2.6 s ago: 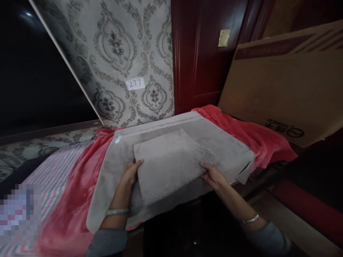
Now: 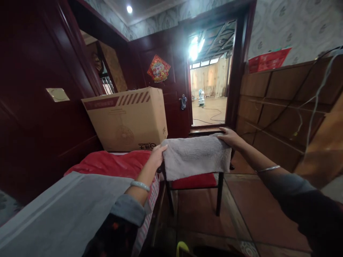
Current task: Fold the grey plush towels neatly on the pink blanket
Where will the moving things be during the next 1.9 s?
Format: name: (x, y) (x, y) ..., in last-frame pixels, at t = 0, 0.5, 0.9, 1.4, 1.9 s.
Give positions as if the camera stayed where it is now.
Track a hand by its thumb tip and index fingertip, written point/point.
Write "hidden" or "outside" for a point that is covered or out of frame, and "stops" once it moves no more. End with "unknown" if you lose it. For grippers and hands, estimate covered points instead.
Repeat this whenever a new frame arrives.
left hand: (170, 145)/(169, 145) (169, 148)/(168, 140) (168, 148)/(167, 141) (188, 151)/(183, 138) (186, 155)/(179, 142)
right hand: (216, 136)/(214, 129) (220, 134)/(219, 130) (219, 132)/(218, 132) (198, 143)/(196, 137) (197, 144)/(197, 139)

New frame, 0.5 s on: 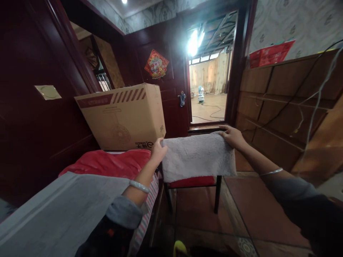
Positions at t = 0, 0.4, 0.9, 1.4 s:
left hand: (166, 148)/(164, 140) (164, 148)/(163, 141) (185, 152)/(180, 137) (182, 155)/(176, 142)
right hand: (218, 133)/(217, 129) (217, 131)/(216, 131) (195, 143)/(193, 136) (194, 145)/(195, 139)

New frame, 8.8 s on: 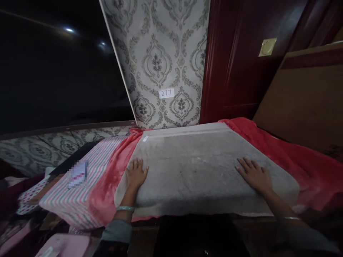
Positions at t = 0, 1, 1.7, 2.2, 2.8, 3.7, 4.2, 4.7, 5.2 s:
large grey plush towel with white tag: (196, 166) (196, 166) (196, 166) (196, 166) (194, 159) (188, 160) (186, 160) (190, 161) (190, 161)
left hand: (146, 167)/(141, 160) (145, 168)/(140, 161) (163, 157)/(162, 149) (162, 145)/(160, 140) (144, 137)/(141, 139) (143, 134)/(140, 138) (142, 136)/(140, 138) (174, 143)/(176, 136) (173, 142)/(174, 137)
right hand: (238, 167)/(238, 159) (238, 169)/(237, 160) (212, 151)/(210, 145) (197, 153)/(195, 148) (196, 152)/(194, 147) (226, 129)/(229, 129) (227, 127)/(228, 129) (190, 146)/(188, 139) (226, 137)/(227, 133)

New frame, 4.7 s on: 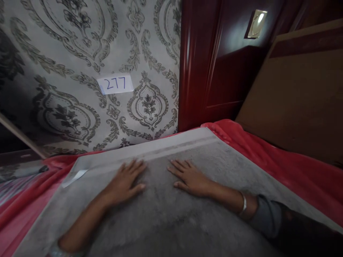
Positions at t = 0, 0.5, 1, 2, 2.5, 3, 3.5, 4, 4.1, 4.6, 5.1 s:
left hand: (141, 184)/(144, 165) (140, 179)/(142, 165) outside/(49, 248) outside outside outside outside outside outside outside (90, 245)/(90, 219)
right hand: (172, 185)/(166, 168) (218, 153)/(217, 146) (243, 191)/(235, 174) (302, 242)/(276, 210) outside outside outside/(202, 256) outside outside outside outside

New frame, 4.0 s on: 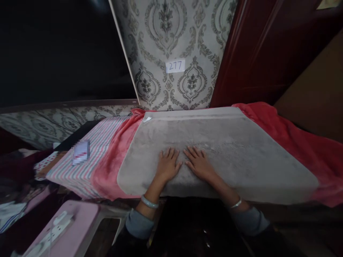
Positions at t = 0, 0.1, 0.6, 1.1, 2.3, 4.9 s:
left hand: (182, 162)/(179, 151) (181, 162)/(178, 151) (143, 150)/(138, 143) (158, 139)/(156, 133) (160, 143)/(160, 136) unknown
right hand: (186, 161)/(183, 151) (186, 162)/(183, 152) (186, 162)/(183, 153) (185, 162)/(183, 153) (232, 135)/(232, 129) (280, 159)/(282, 153)

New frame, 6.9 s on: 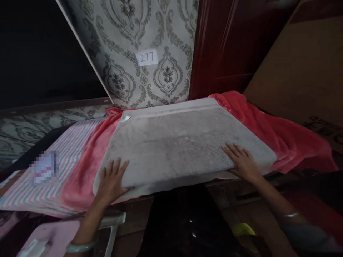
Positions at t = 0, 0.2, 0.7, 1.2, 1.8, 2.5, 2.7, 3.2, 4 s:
left hand: (130, 186)/(127, 162) (115, 185)/(113, 166) (181, 159)/(180, 145) (134, 153)/(129, 145) (144, 145)/(143, 136) (130, 132)/(130, 126) (130, 127)/(128, 123) (132, 123)/(130, 124) (162, 136)/(161, 129)
right hand: (225, 166)/(221, 148) (242, 161)/(241, 148) (188, 150)/(185, 141) (187, 153)/(185, 144) (187, 154)/(184, 145) (188, 157)/(185, 146) (189, 159)/(186, 147) (185, 153)/(182, 143) (193, 126)/(192, 121)

